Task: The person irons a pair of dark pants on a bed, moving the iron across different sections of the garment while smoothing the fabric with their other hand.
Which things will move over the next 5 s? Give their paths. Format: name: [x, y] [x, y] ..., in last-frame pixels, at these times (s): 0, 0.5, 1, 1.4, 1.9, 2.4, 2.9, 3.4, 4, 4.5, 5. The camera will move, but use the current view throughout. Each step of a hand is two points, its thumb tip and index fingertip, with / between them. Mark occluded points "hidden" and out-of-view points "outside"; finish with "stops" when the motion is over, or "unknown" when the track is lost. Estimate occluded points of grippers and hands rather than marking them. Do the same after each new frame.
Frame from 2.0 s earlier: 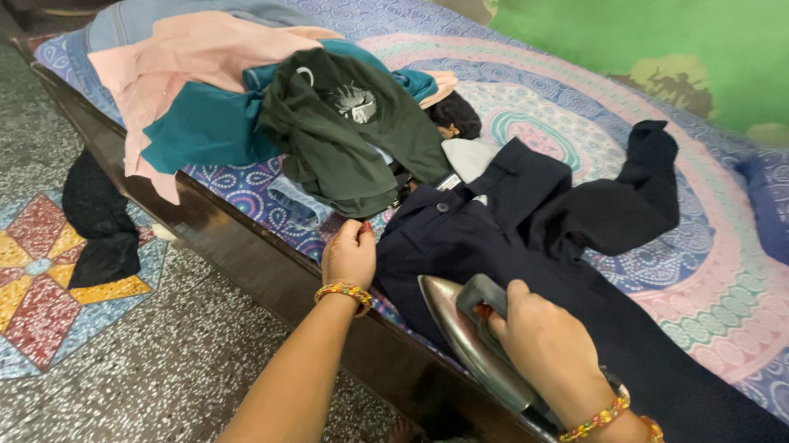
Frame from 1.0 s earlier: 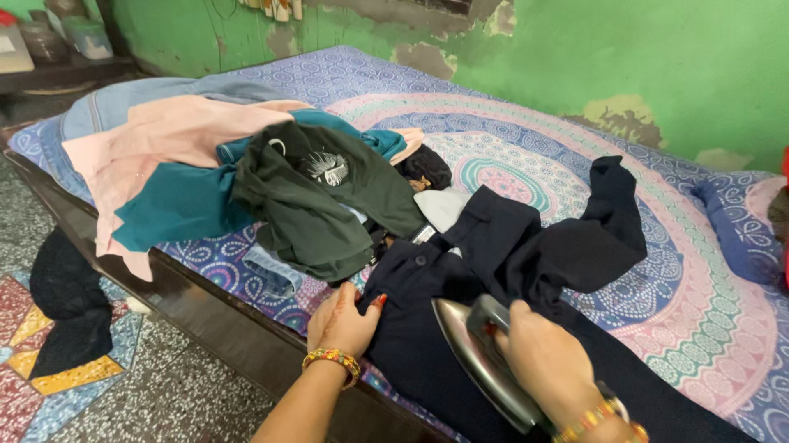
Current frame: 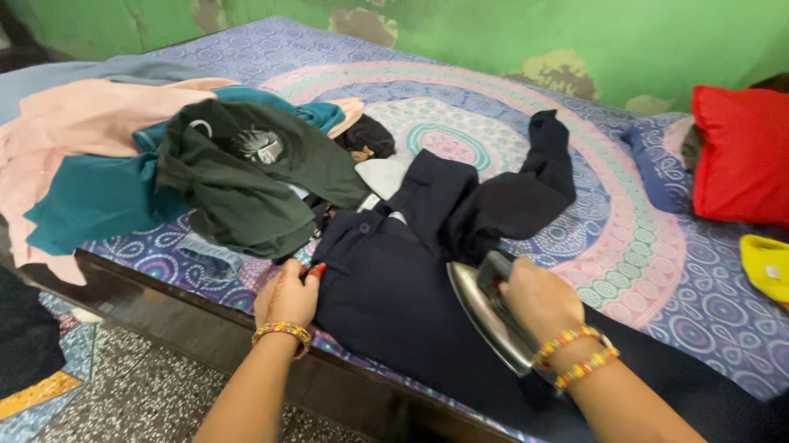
steel clothes iron with grey handle: [491, 310] [580, 383] [548, 319] [541, 313] [613, 367] [627, 375] [626, 360] [662, 407] [627, 359] [660, 419] [539, 360]
left hand: [320, 268]/[302, 274] [323, 269]/[293, 252] [458, 318]/[436, 278] stops
right hand: [503, 285]/[523, 281] [594, 356]/[615, 351] [567, 294]/[575, 301] [559, 285]/[570, 289] [633, 339]/[649, 342] [648, 346]/[664, 352] [648, 330]/[659, 337] [676, 376]/[699, 378] [647, 328]/[656, 336] [675, 388]/[695, 382] [555, 333]/[570, 331]

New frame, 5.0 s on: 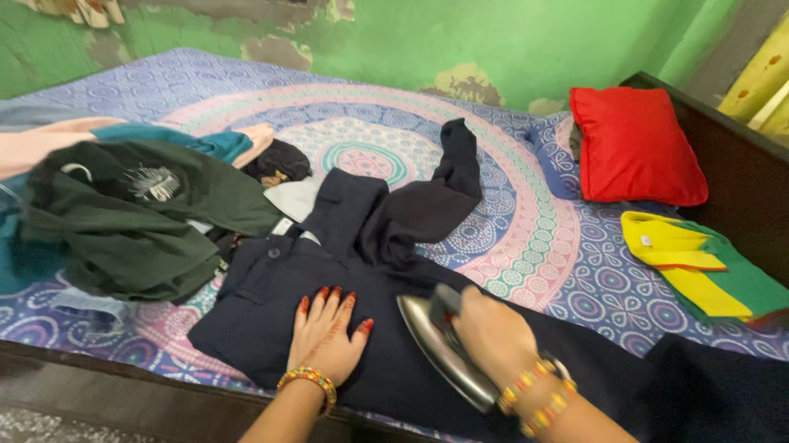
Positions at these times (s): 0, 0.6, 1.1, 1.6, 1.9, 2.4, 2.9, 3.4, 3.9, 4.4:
steel clothes iron with grey handle: [449, 345] [493, 355] [466, 307] [526, 353] [516, 332] [566, 379] [684, 405] [666, 403] [713, 413] [658, 400]
dark navy pants: [394, 289] [394, 289] [394, 289] [394, 289] [394, 289] [394, 289] [400, 291] [401, 288] [401, 265] [379, 271]
left hand: [369, 322]/[349, 288] [371, 320]/[350, 292] [368, 321]/[349, 291] [369, 324]/[351, 291] [367, 324]/[349, 292] [383, 353]/[356, 316] [303, 336]/[240, 345] [354, 314]/[364, 316] [284, 235]/[297, 244] [346, 300]/[334, 298]
right hand: [459, 316]/[473, 313] [505, 327]/[522, 320] [474, 278]/[489, 279] [532, 322]/[554, 321] [524, 301]/[537, 303] [573, 343]/[600, 339] [700, 366]/[737, 360] [690, 368]/[721, 363] [746, 380]/[771, 379] [680, 366]/[691, 361]

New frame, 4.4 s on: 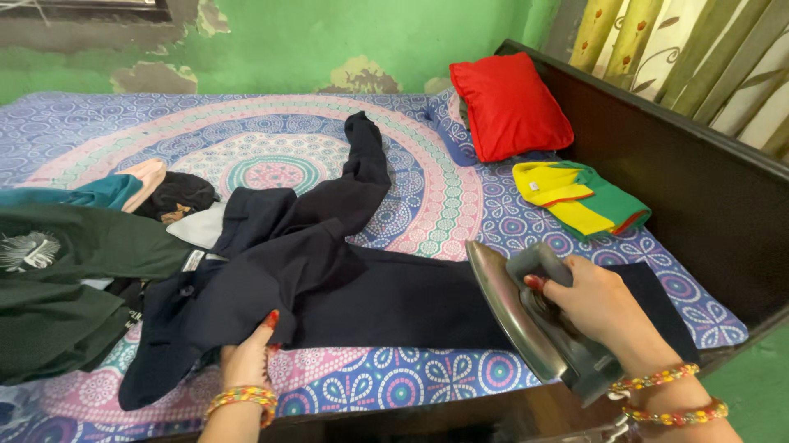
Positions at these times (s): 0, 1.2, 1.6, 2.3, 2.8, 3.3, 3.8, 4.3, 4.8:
steel clothes iron with grey handle: [536, 315] [398, 309] [458, 304] [452, 289] [519, 311] [520, 287] [587, 318] [568, 291] [629, 317]
left hand: [270, 312]/[260, 314] [295, 334]/[249, 352] [308, 340]/[282, 344] [382, 321]/[362, 296] [383, 323]/[363, 298] [383, 318]/[365, 293] [384, 320]/[364, 294] [378, 323]/[358, 296] [378, 331]/[358, 303]
right hand: [543, 284]/[554, 278] [400, 280]/[412, 274] [463, 269]/[472, 270] [464, 262]/[471, 264] [530, 277]/[539, 279] [528, 256]/[541, 258] [593, 284]/[609, 285] [585, 257]/[589, 263] [644, 285]/[659, 291]

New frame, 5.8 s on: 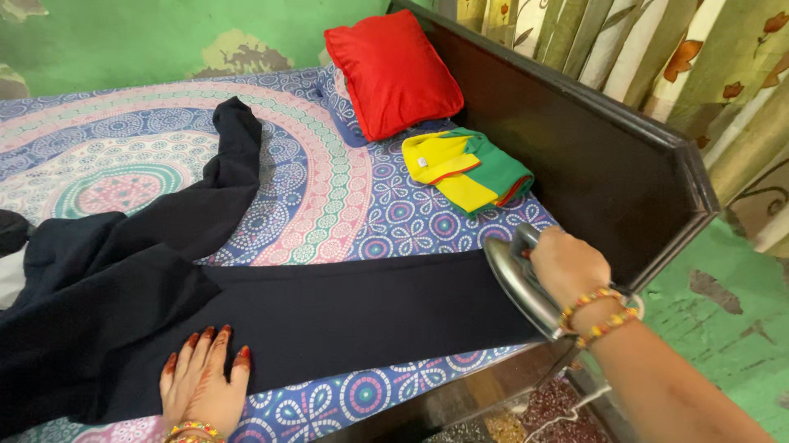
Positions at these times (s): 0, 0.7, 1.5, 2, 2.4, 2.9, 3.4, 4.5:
steel clothes iron with grey handle: [523, 283] [534, 291] [525, 334] [549, 302] [519, 283] [357, 346] [235, 362] [249, 330]
dark navy pants: [166, 295] [166, 295] [173, 299] [175, 342] [193, 342] [167, 345] [135, 360] [135, 360]
left hand: [243, 356]/[220, 327] [245, 353]/[222, 328] [345, 360]/[341, 320] [483, 367]/[474, 363] [480, 369]/[488, 345] [140, 368]/[88, 351] [131, 388]/[87, 367] [133, 390]/[92, 370]
right hand: [534, 250]/[551, 254] [547, 260]/[564, 262] [530, 299]/[555, 295] [568, 276]/[592, 274] [527, 255]/[553, 250] [360, 320]/[377, 293] [232, 333]/[248, 313] [242, 299]/[265, 286]

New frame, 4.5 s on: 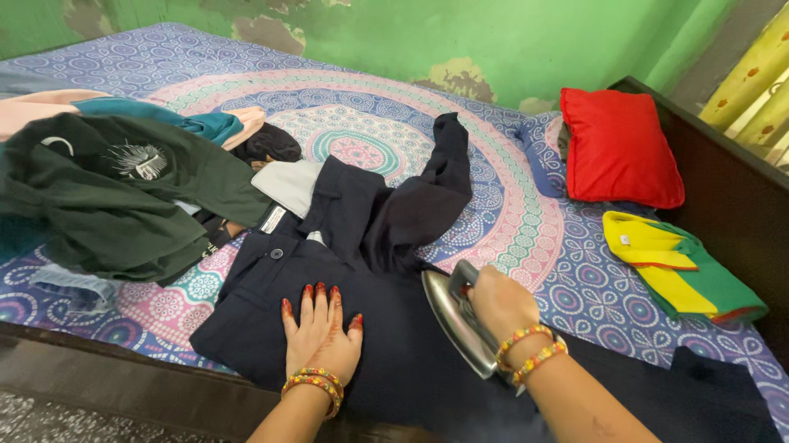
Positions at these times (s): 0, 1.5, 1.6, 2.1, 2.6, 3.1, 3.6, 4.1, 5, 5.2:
steel clothes iron with grey handle: [462, 317] [534, 339] [526, 328] [544, 364] [555, 349] [600, 355] [614, 346] [609, 337] [672, 314] [703, 314]
dark navy pants: [388, 303] [388, 303] [388, 303] [388, 303] [388, 303] [403, 300] [406, 302] [392, 315] [387, 302] [398, 313]
left hand: [358, 318]/[332, 286] [362, 318]/[335, 287] [362, 318]/[335, 287] [360, 318]/[335, 285] [432, 375]/[415, 322] [497, 395]/[494, 378] [499, 415]/[496, 406] [498, 327]/[497, 327] [452, 272]/[448, 267] [521, 317]/[520, 311]
right hand: [470, 289]/[488, 287] [543, 310]/[565, 312] [533, 301]/[552, 305] [554, 330]/[572, 329] [578, 328]/[597, 329] [628, 331]/[637, 327] [642, 321]/[655, 317] [639, 315]/[650, 311] [689, 291]/[703, 305] [725, 295]/[734, 310]

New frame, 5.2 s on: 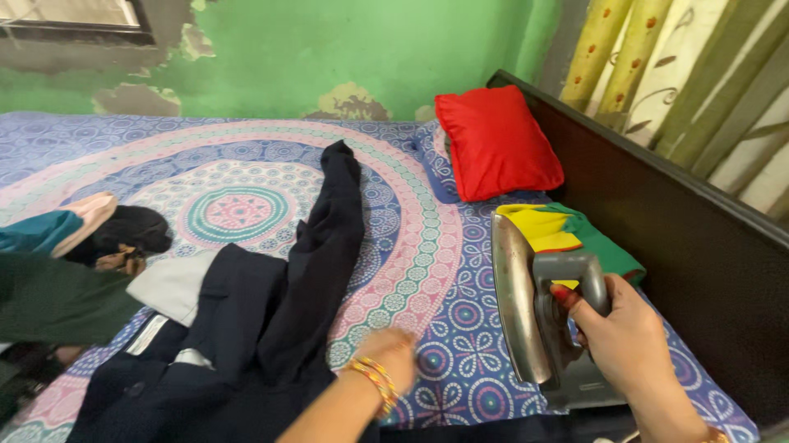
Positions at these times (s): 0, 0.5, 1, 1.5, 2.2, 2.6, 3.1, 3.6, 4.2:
steel clothes iron with grey handle: [549, 314] [642, 333] [688, 336] [669, 334] [661, 339] [665, 331] [648, 335] [651, 338] [673, 332]
dark navy pants: [271, 391] [280, 382] [330, 364] [317, 360] [292, 378] [308, 375] [296, 396] [297, 398] [293, 403]
left hand: [407, 353]/[409, 345] outside/[493, 413] [366, 283]/[359, 278] [334, 270]/[331, 262] [383, 278]/[376, 270] [411, 289]/[404, 278] [422, 297]/[415, 284] [421, 302]/[415, 288] [429, 307]/[421, 292]
right hand: [559, 291]/[576, 302] [660, 304]/[669, 315] [708, 312]/[717, 319] [688, 321]/[697, 339] [671, 340]/[691, 337] [673, 336]/[685, 331] [667, 337]/[735, 327] [668, 346]/[711, 329] [701, 343]/[743, 334]

